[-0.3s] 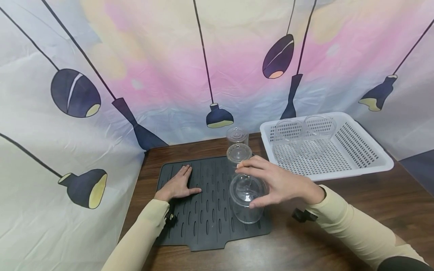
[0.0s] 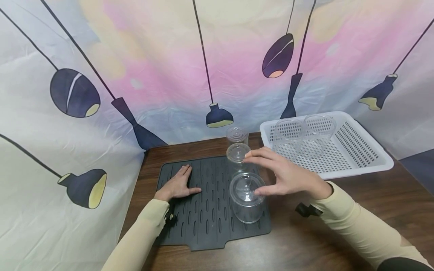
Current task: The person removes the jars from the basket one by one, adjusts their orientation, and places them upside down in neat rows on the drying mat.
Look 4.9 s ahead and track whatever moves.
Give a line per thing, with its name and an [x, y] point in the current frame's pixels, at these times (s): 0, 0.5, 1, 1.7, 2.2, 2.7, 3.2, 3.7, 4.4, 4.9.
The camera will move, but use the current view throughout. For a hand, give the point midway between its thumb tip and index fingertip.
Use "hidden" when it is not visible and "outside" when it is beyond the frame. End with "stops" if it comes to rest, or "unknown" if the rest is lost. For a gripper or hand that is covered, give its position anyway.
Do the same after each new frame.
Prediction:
right hand: [244, 179] [257, 159] [268, 146] [277, 138] [284, 133] [298, 119] [310, 113] [312, 109] [318, 111] [322, 118]

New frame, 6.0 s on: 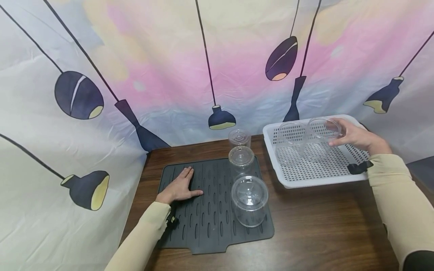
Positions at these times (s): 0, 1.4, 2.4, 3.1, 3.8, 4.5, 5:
tall clear plastic jar: [321, 139] [322, 140] [324, 134] [328, 128] [328, 123] [325, 120] [321, 119]
right hand: [324, 132] [322, 132] [327, 119] [329, 114] [328, 112] [323, 109] [318, 109]

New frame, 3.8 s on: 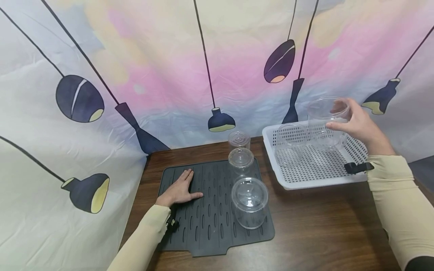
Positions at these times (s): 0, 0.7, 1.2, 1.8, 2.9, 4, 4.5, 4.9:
tall clear plastic jar: [326, 124] [323, 121] [319, 120] [308, 122] [288, 125] [272, 127] [263, 132] [259, 135]
right hand: [326, 114] [321, 110] [316, 110] [305, 115] [284, 121] [268, 128] [259, 134] [255, 136]

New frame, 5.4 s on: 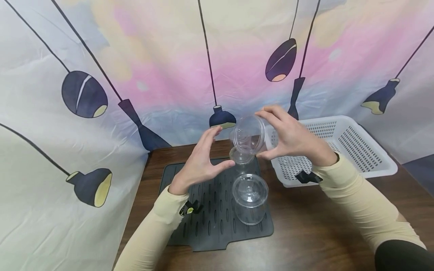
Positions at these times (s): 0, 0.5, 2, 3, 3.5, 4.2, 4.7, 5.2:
left hand: [223, 144] [227, 140] [236, 139] [230, 138] [226, 137] stops
right hand: [253, 136] [249, 137] [239, 141] [251, 134] [267, 119] [269, 121] [268, 123] [266, 124]

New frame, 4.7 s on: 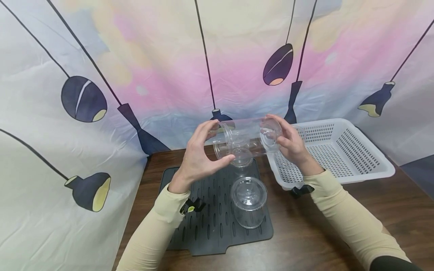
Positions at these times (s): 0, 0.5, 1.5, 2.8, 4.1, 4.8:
tall clear plastic jar: [248, 138] [247, 138] [248, 137] [242, 133] [231, 134] [226, 135]
left hand: [222, 138] [221, 138] [220, 139] [205, 153] [196, 175] [192, 184]
right hand: [266, 126] [264, 127] [265, 126] [262, 118] [248, 116] [236, 118]

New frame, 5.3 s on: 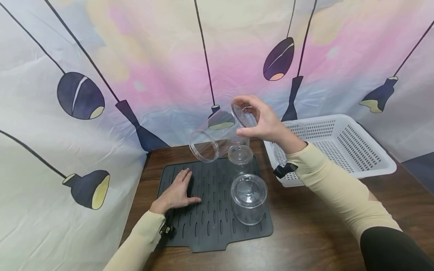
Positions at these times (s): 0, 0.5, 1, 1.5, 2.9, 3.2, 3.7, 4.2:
tall clear plastic jar: [222, 132] [222, 132] [220, 131] [217, 134] [208, 141] [206, 144] [205, 149] [205, 153]
right hand: [230, 115] [229, 115] [225, 116] [219, 117] [203, 127] [198, 131] [196, 135] [195, 141]

